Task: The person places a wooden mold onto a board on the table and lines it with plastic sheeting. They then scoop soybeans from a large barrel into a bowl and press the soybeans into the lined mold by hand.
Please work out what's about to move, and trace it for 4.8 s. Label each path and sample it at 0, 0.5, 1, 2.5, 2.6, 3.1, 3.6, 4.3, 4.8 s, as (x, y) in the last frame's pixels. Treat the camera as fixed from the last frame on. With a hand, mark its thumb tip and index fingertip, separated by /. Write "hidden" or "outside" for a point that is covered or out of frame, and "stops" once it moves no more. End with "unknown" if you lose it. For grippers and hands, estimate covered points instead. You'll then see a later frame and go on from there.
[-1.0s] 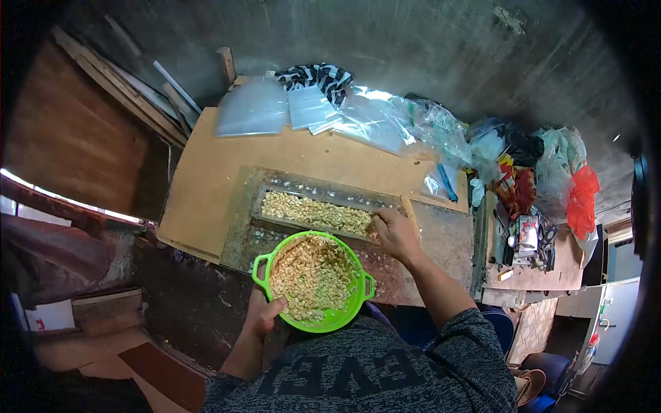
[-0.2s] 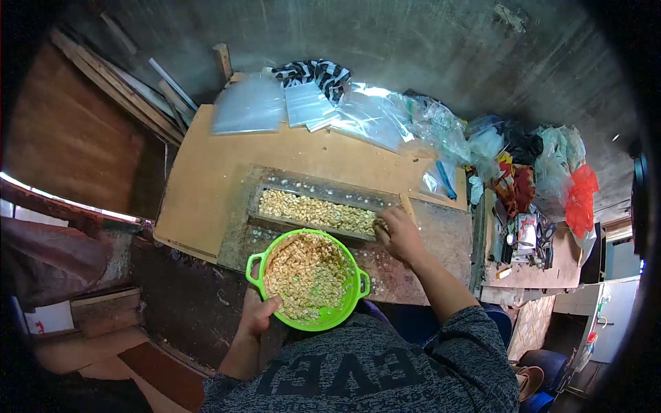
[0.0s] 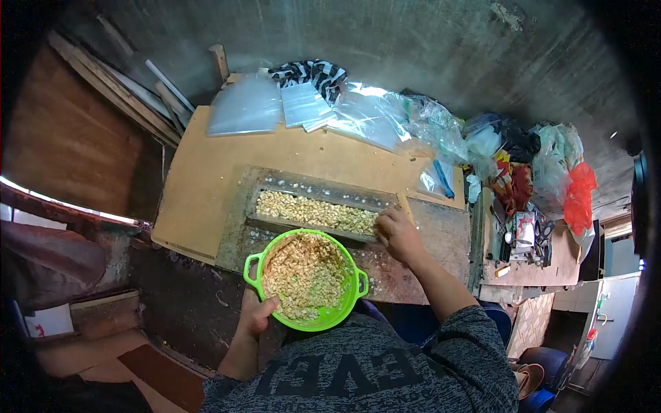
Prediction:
green plastic colander of soybeans: (307, 280) (306, 282) (309, 283) (324, 286) (324, 286) (318, 288) (314, 288) (311, 285) (310, 281)
small handful of soybeans: hidden hidden hidden (309, 300) (313, 296) (394, 229) (397, 228) (403, 230) (405, 230)
left hand: (277, 299)/(270, 262) (277, 303)/(270, 265) (278, 303)/(275, 265) (294, 308)/(290, 269) (294, 307)/(290, 269) (288, 309)/(284, 270) (283, 308)/(273, 271) (280, 303)/(272, 268) (280, 299)/(270, 264)
right hand: (379, 229)/(379, 222) (407, 225)/(401, 219) (408, 233)/(402, 229) (314, 312)/(305, 301) (325, 310)/(316, 299) (394, 227)/(393, 218) (396, 224)/(396, 215) (408, 226)/(404, 220) (413, 234)/(406, 225)

